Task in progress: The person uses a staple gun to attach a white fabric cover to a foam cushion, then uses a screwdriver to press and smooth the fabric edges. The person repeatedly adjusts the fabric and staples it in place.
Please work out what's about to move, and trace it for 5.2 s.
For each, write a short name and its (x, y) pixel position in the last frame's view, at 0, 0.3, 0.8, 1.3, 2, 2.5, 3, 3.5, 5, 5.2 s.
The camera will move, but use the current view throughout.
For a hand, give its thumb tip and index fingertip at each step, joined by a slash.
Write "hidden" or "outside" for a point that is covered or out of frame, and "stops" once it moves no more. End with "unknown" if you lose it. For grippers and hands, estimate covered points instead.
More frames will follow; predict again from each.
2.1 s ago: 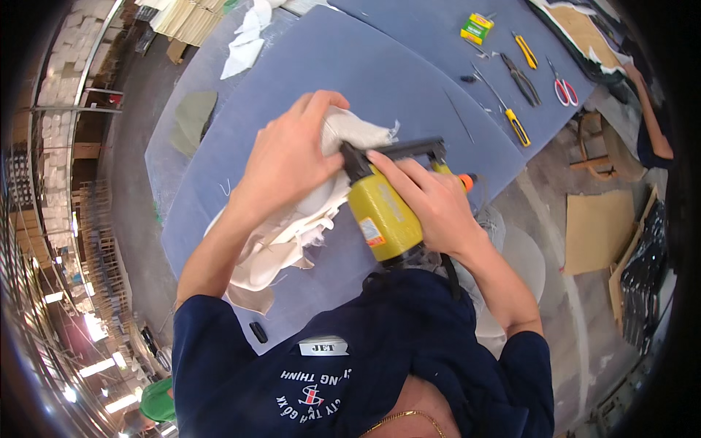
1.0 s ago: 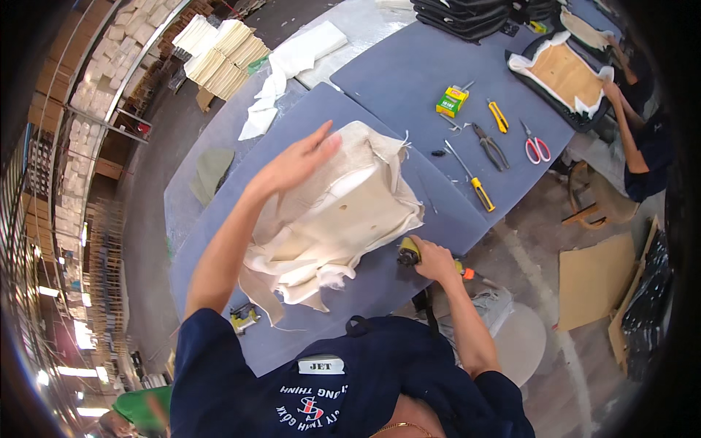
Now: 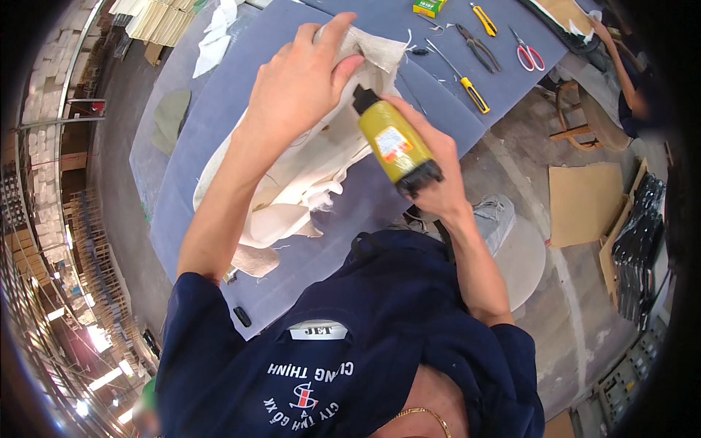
white fabric-covered seat cushion: (307, 159) (314, 168) (315, 159) (312, 155) (325, 173) (324, 172) (313, 156) (310, 179) (308, 153) (296, 156)
yellow and black pneumatic staple gun: (394, 142) (404, 129) (419, 135) (370, 187) (417, 142) (430, 134) (406, 179) (391, 161) (396, 176) (367, 157)
left hand: (356, 59)/(346, 18) (350, 76)/(360, 7) (374, 97)/(332, 4) (342, 34)/(362, 33) (353, 88)/(377, 31) (361, 104)/(371, 16) (358, 44)/(374, 64) (362, 86)/(355, 34) (334, 59)/(356, 60) (326, 73)/(322, 36)
right hand: (383, 171)/(385, 95) (407, 158)/(397, 75) (416, 163)/(405, 85) (365, 202)/(352, 142) (404, 172)/(410, 90) (413, 162)/(413, 96) (396, 197)/(392, 138) (385, 180)/(380, 116) (382, 193)/(381, 136) (358, 174)/(351, 114)

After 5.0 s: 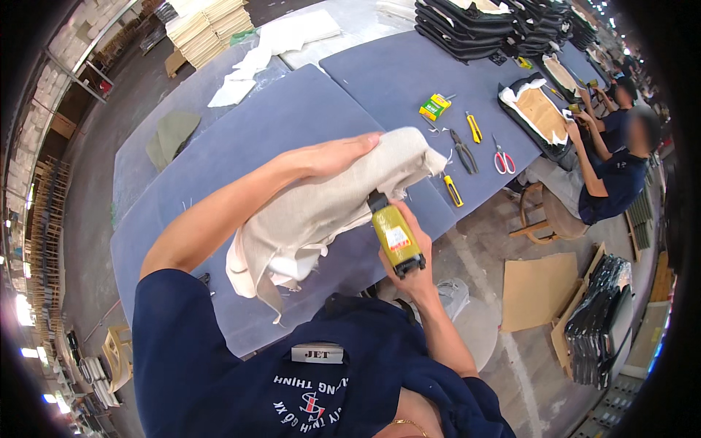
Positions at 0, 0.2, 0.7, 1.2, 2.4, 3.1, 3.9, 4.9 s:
white fabric-covered seat cushion: (329, 203) (322, 202) (324, 211) (324, 220) (324, 223) (338, 218) (339, 225) (268, 236)
yellow and black pneumatic staple gun: (395, 234) (378, 213) (394, 204) (387, 222) (374, 231) (401, 236) (408, 238) (408, 238)
left hand: (378, 138)/(382, 143) (369, 146)/(368, 117) (350, 173)/(371, 122) (345, 196)/(378, 133) (325, 194)/(359, 141) (318, 202)/(322, 193) (330, 218)/(330, 185) (172, 269)/(187, 239)
right hand: (382, 246)/(392, 202) (367, 228)/(376, 181) (375, 230)/(386, 179) (370, 244)/(376, 197) (357, 250)/(364, 196) (405, 251)/(394, 225) (377, 163)/(375, 141) (410, 165)/(391, 162)

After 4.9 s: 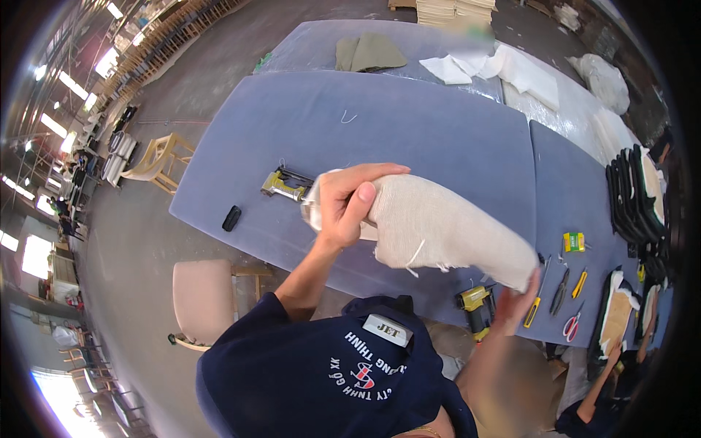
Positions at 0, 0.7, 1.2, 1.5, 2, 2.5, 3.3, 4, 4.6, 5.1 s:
white fabric-covered seat cushion: (433, 224) (497, 236) (498, 238) (493, 243) (471, 271) (462, 242) (462, 240) (461, 240) (462, 242) (473, 247)
left hand: (375, 183)/(401, 171) (379, 168)/(404, 162) (376, 188)/(387, 153) (369, 165)/(396, 159) (379, 212)/(392, 212) (418, 236)/(395, 212) (423, 229)/(399, 213) (428, 212)/(410, 207) (425, 209)/(411, 207) (436, 204)/(422, 200)
right hand: (541, 272)/(530, 256) (575, 280)/(574, 260) (565, 279)/(563, 257) (568, 291)/(564, 265) (543, 339)/(540, 310) (485, 288)/(507, 282) (500, 263)/(516, 277) (504, 263)/(513, 277) (506, 300)/(501, 297) (508, 307)/(507, 301)

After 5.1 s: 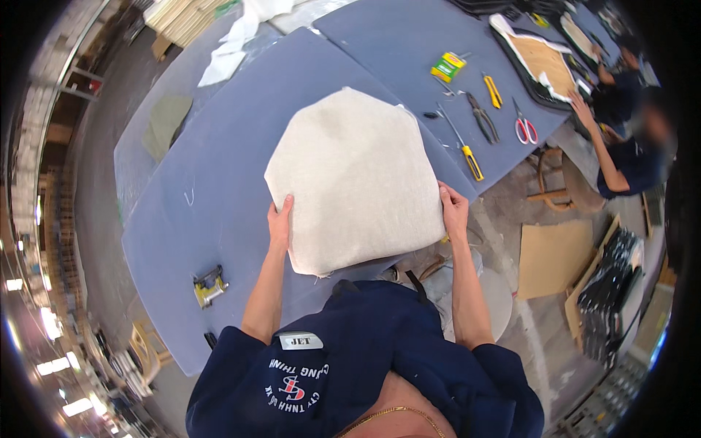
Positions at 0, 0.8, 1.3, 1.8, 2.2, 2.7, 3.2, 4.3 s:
white fabric-covered seat cushion: (356, 183) (378, 108) (370, 97) (318, 148) (315, 143) (340, 146) (329, 168) (290, 178)
yellow-handled screwdriver: (463, 147) (463, 147) (463, 147) (463, 147) (456, 143) (434, 127) (368, 83) (405, 199)
left hand: (290, 192)/(286, 195) (368, 196)/(335, 123) (347, 173)/(325, 139) (237, 197)/(220, 153) (236, 214)/(212, 171) (262, 198)/(258, 165) (269, 241)/(262, 223) (208, 217)/(216, 214)
right hand: (442, 187)/(437, 182) (392, 171)/(383, 123) (373, 192)/(373, 154) (434, 199)/(432, 185) (456, 163)/(463, 150) (418, 114)/(418, 111) (358, 89)/(369, 93) (376, 205)/(372, 209)

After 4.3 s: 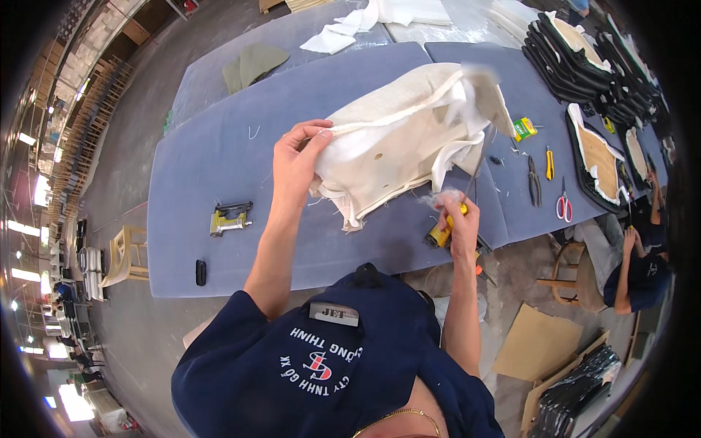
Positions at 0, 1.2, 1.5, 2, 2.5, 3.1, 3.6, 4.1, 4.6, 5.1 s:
white fabric-covered seat cushion: (405, 137) (411, 136) (410, 136) (404, 133) (413, 132) (403, 130) (401, 131) (389, 146) (394, 169) (436, 156)
yellow-handled screwdriver: (467, 200) (372, 164) (349, 174) (374, 188) (345, 151) (432, 190) (433, 190) (430, 199) (441, 205) (494, 199)
tuft of white stuffing: (445, 199) (340, 181) (325, 201) (346, 205) (339, 176) (362, 169) hidden hidden hidden hidden
left hand: (326, 132)/(328, 134) (332, 155)/(331, 155) (322, 142)/(329, 148) (344, 172)/(333, 156) (335, 163)/(343, 155) (354, 175)/(349, 158) (356, 185)/(352, 170) (351, 199)/(342, 161) (374, 218)/(350, 161) (422, 194)/(409, 137)
right hand: (443, 196)/(437, 200) (343, 161)/(347, 183) (323, 178)/(324, 193) (358, 202)/(356, 200) (351, 178)/(353, 167) (453, 213)/(455, 209) (459, 204)/(466, 199) (448, 209)/(452, 200) (455, 216)/(459, 202) (503, 212)/(509, 202)

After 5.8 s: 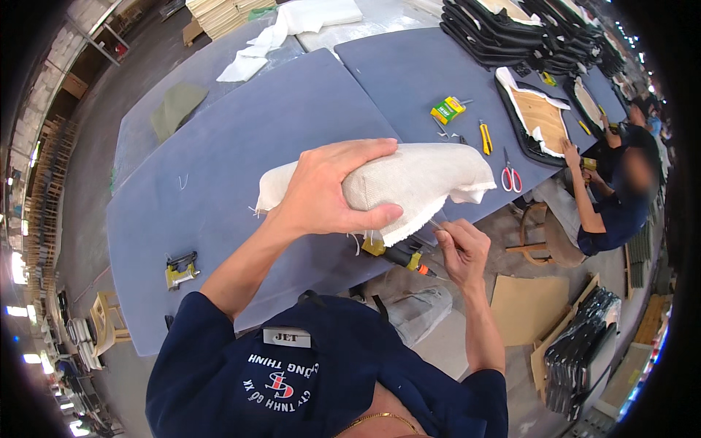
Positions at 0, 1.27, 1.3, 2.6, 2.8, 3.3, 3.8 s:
white fabric-covered seat cushion: (389, 184) (288, 158) (284, 161) (268, 178) (267, 178) (264, 189) (265, 194)
yellow-handled screwdriver: (440, 228) (385, 200) (386, 205) (358, 240) (359, 241) (379, 249) (372, 247)
left hand: (391, 212)/(390, 149) (324, 156)/(315, 105) (317, 161)/(308, 111) (276, 186)/(273, 149) (275, 196)/(278, 148) (282, 224)/(288, 169) (284, 235)/(290, 182)
right hand: (437, 230)/(439, 228) (391, 214)/(391, 220) (389, 216)/(389, 220) (355, 249)/(355, 248) (355, 247)/(355, 247) (376, 254)/(378, 253) (366, 248)/(371, 246)

